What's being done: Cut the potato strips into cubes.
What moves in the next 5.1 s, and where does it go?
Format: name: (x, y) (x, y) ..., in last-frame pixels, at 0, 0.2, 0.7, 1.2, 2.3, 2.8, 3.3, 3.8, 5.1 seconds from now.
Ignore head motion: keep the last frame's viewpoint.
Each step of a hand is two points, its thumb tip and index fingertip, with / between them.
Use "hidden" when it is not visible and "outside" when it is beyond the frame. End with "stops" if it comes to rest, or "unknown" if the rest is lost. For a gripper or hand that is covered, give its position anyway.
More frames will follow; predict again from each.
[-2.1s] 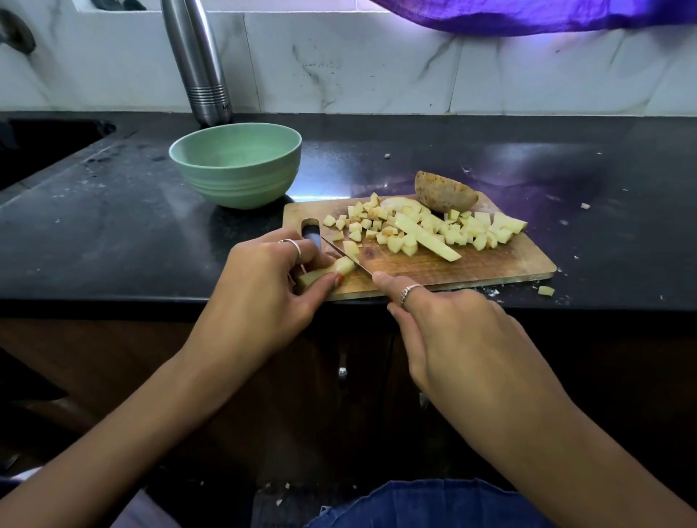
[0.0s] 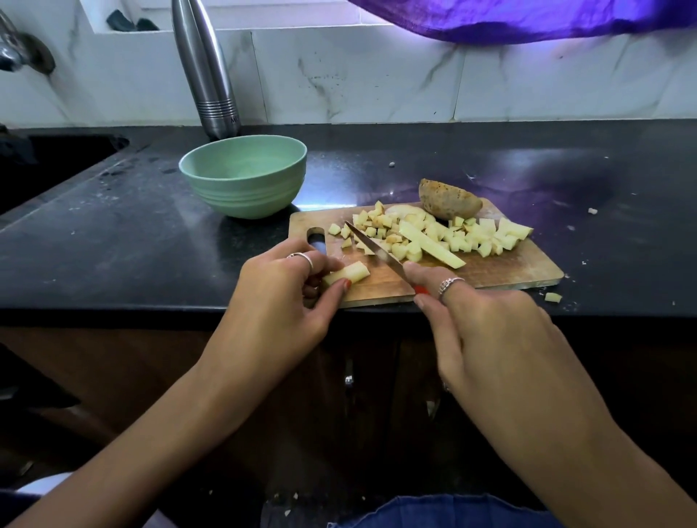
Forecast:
knife with red handle: (401, 271) (389, 286) (380, 273) (377, 290) (374, 282) (389, 289) (365, 273) (371, 270) (358, 272)
right hand: (418, 315)/(404, 262) (410, 356)/(396, 287) (403, 339)/(387, 274) (399, 357)/(382, 287) (397, 304)/(371, 241) (392, 311)/(370, 268) (397, 337)/(371, 275) (406, 297)/(375, 233) (389, 289)/(360, 232)

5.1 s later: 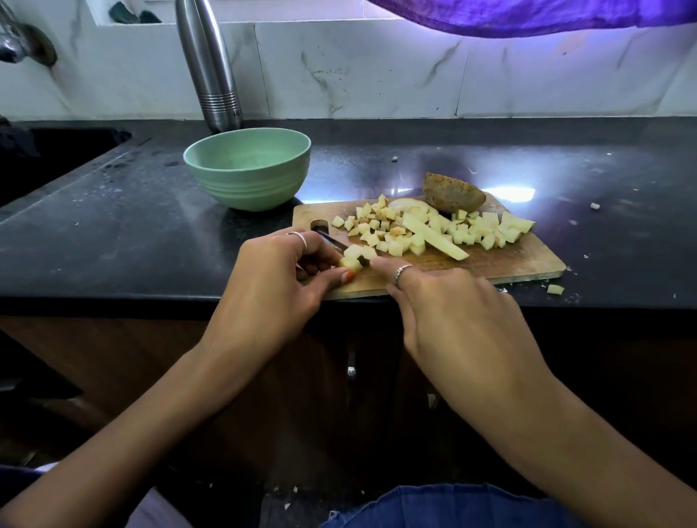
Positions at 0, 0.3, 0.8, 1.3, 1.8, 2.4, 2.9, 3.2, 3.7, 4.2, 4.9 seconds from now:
knife with red handle: (363, 261) (396, 251) (369, 259) (391, 252) (382, 270) (371, 273) (362, 265) (379, 268) (407, 273) (412, 276) (391, 281)
left hand: (353, 272)/(346, 263) (362, 265)/(356, 253) (362, 267)/(354, 260) (358, 269)/(356, 260) (359, 272)/(356, 260) (359, 268)/(353, 264) (360, 269)/(350, 261) (357, 270)/(350, 262) (341, 254)/(357, 246) (357, 258)/(365, 253) (356, 263)/(355, 245)
right hand: (393, 279)/(365, 221) (400, 258)/(378, 225) (385, 284)/(362, 225) (396, 258)/(377, 230) (386, 279)/(363, 241) (376, 282)/(355, 232) (387, 308)/(357, 257) unknown

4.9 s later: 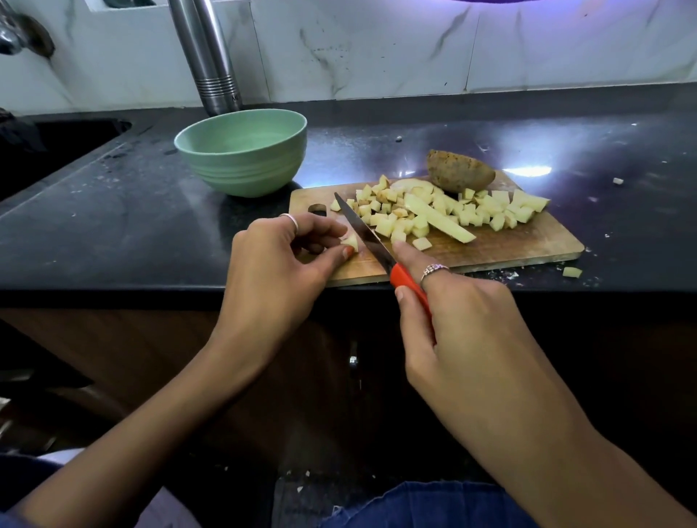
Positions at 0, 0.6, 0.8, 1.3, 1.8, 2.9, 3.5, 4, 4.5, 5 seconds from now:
knife with red handle: (390, 266) (370, 259) (368, 255) (402, 267) (477, 269) (461, 240) (495, 235) (447, 249) (441, 267) (438, 271)
long potato strip: (439, 219) (439, 219) (439, 219) (439, 219) (439, 219) (351, 148) (364, 242) (373, 243) (378, 243) (379, 240)
left hand: (355, 248)/(353, 228) (354, 246)/(353, 239) (353, 245)/(349, 238) (351, 245)/(352, 237) (361, 209)/(384, 200) (362, 159)/(370, 143) (367, 245)/(373, 233) (389, 242)/(383, 224) (392, 237)/(386, 224) (390, 236)/(388, 227)
right hand: (387, 285)/(376, 212) (382, 330)/(367, 255) (386, 344)/(374, 267) (407, 258)/(386, 228) (504, 275)/(460, 253) (477, 235)/(449, 223) (539, 229)/(502, 215) (459, 281)/(441, 239) (452, 310)/(432, 261) (447, 336)/(434, 287)

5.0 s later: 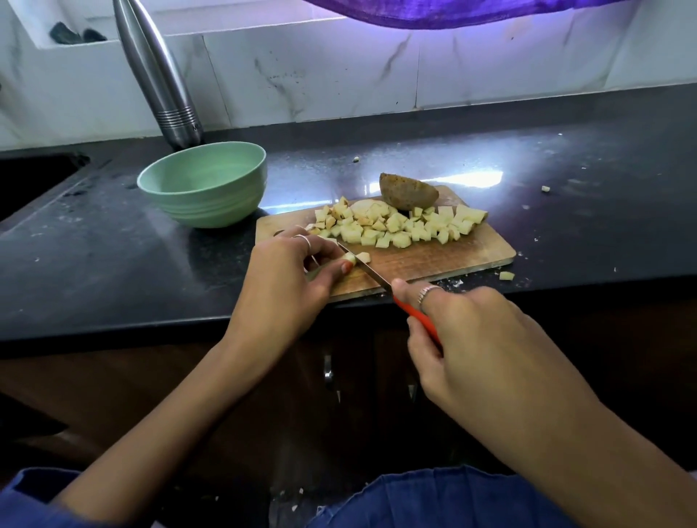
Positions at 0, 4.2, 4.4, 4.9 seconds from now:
knife with red handle: (390, 288) (373, 298) (367, 293) (378, 310)
long potato strip: (340, 262) (325, 271) (328, 272) (321, 276)
left hand: (349, 259)/(347, 250) (328, 271)/(325, 268) (328, 274)/(324, 269) (319, 276)/(315, 271)
right hand: (402, 346)/(389, 303) (400, 347)/(378, 305) (412, 369)/(392, 310) (398, 362)/(384, 313)

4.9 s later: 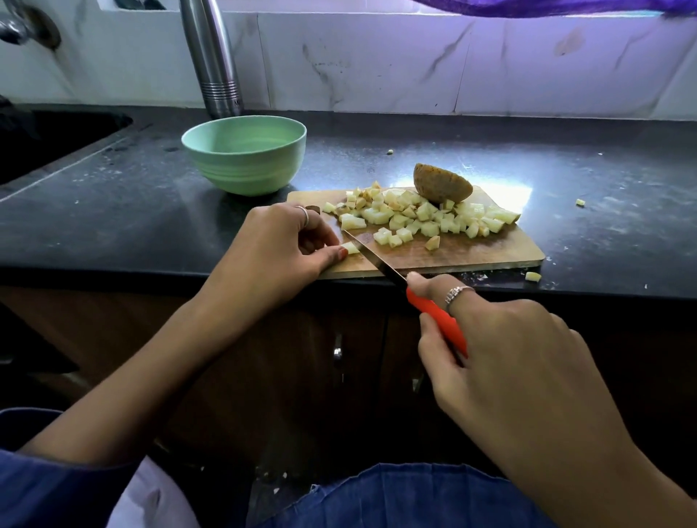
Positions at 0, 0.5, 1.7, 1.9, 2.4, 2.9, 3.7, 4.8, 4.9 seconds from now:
knife with red handle: (404, 285) (380, 264) (386, 262) (427, 261) (510, 269) (501, 269) (480, 245) (467, 234) (469, 225)
broad potato slice: (400, 196) (400, 196) (400, 196) (400, 196) (400, 196) (405, 192) (401, 161) (344, 240) (344, 240)
left hand: (346, 249)/(343, 243) (347, 247)/(342, 250) (343, 255)/(339, 254) (342, 238)/(343, 234) (384, 172)/(386, 173) (416, 184)/(409, 189) (392, 154)/(405, 148) (341, 236)/(349, 224) (342, 237)/(346, 226)
right hand: (417, 339)/(409, 290) (417, 357)/(404, 288) (413, 334)/(399, 274) (434, 267)/(418, 229) (536, 276)/(525, 264) (523, 276)/(514, 266) (499, 261)/(491, 241) (492, 244)/(486, 234) (494, 237)/(492, 235)

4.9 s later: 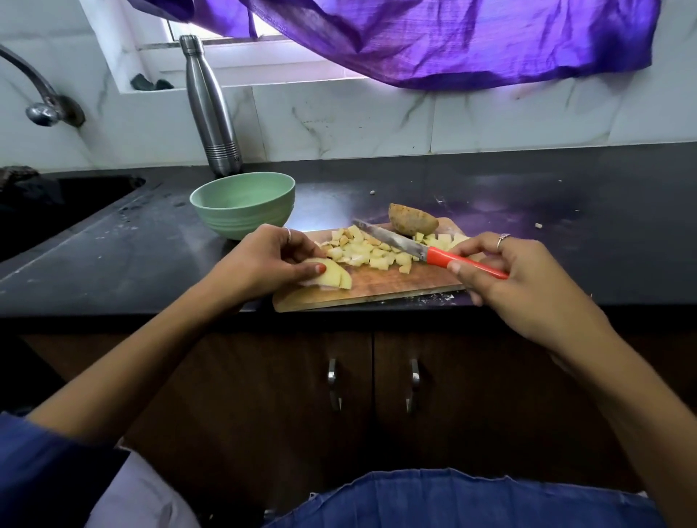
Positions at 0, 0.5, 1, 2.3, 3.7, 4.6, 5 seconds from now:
knife with red handle: (427, 254) (407, 277) (412, 283) (365, 307) (345, 288) (340, 286) (343, 292)
left hand: (326, 271)/(329, 261) (325, 264)/(323, 253) (331, 261)/(331, 260) (341, 292)/(328, 273) (343, 297)/(329, 278) (337, 295)/(326, 279) (337, 297)/(327, 274)
right hand: (448, 262)/(445, 261) (425, 286)/(426, 286) (426, 289)/(428, 293) (375, 327)/(355, 269) (356, 348)/(349, 323) (356, 319)/(343, 274) (362, 325)/(339, 265)

